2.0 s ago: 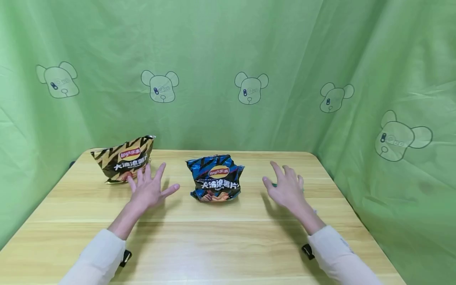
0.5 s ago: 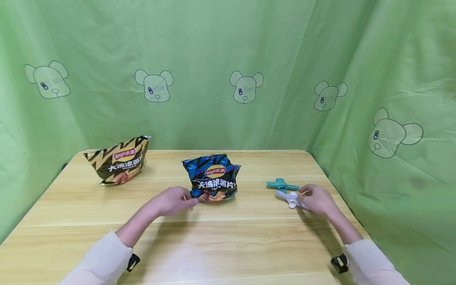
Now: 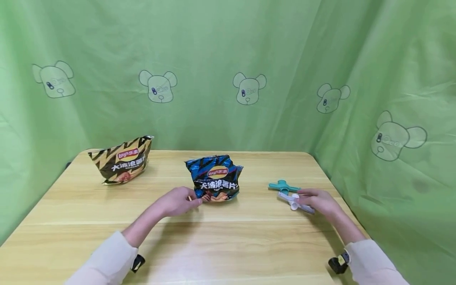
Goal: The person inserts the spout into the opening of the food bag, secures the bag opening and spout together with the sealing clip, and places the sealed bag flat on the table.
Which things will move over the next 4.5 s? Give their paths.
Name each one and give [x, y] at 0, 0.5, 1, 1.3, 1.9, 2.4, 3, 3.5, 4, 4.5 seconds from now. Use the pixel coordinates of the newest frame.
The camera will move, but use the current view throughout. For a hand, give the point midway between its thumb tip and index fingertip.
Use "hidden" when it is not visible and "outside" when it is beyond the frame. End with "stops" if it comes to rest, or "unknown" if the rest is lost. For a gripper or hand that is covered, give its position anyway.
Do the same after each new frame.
white plastic spout: [294, 202] [293, 202] [276, 202] [260, 204] [230, 206] [220, 205] [214, 200] [215, 202] stops
lavender sealing clip: [295, 203] [292, 202] [274, 201] [258, 203] [229, 206] [223, 206] [219, 202] [220, 202] stops
left hand: [211, 203] [215, 204] [225, 202] [228, 203] [235, 202] [236, 202] [229, 198] stops
right hand: [306, 195] [304, 200] [286, 200] [270, 201] [240, 206] [230, 206] [242, 193] [244, 195] [244, 197] [246, 198]

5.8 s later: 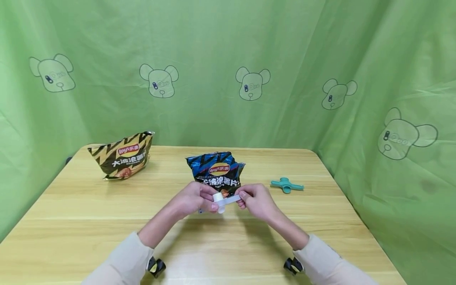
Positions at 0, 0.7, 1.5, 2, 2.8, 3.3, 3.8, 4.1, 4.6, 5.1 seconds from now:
lavender sealing clip: [222, 203] [220, 204] [223, 209] [224, 211] [224, 212] [223, 212] [226, 213] stops
right hand: [249, 194] [247, 196] [245, 200] [243, 204] [244, 199] [242, 198] [245, 199] [246, 199] [238, 194] [236, 196]

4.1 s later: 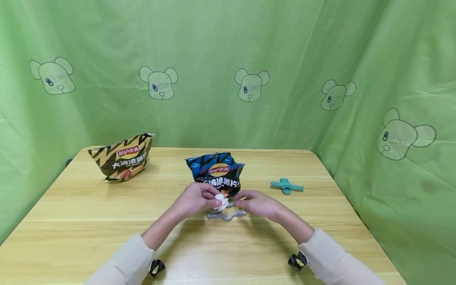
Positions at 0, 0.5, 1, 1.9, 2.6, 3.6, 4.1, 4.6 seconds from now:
white plastic spout: [222, 201] [224, 201] [225, 201] [231, 198] [232, 196] [248, 159] [245, 152] [242, 154]
left hand: [232, 199] [235, 198] [233, 197] [229, 154] [235, 154] stops
right hand: [246, 200] [237, 196] [236, 197] [242, 191] [244, 189] [260, 155] [257, 147] [254, 149]

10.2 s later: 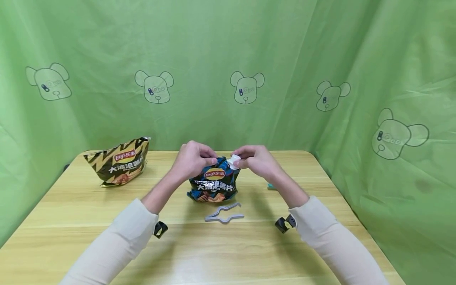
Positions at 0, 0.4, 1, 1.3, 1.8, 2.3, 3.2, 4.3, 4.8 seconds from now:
right hand: [245, 158] [244, 160] [244, 163] [243, 162] [244, 161] [244, 161] [245, 161] [255, 182] [249, 200]

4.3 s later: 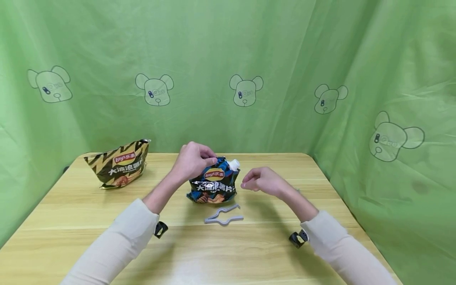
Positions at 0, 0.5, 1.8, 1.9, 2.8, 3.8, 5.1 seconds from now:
lavender sealing clip: [224, 217] [224, 217] [215, 218] [215, 218] [221, 211] [236, 197] [262, 167]
right hand: [254, 184] [248, 201] [224, 219] [224, 220] [227, 208] [245, 181] [284, 158]

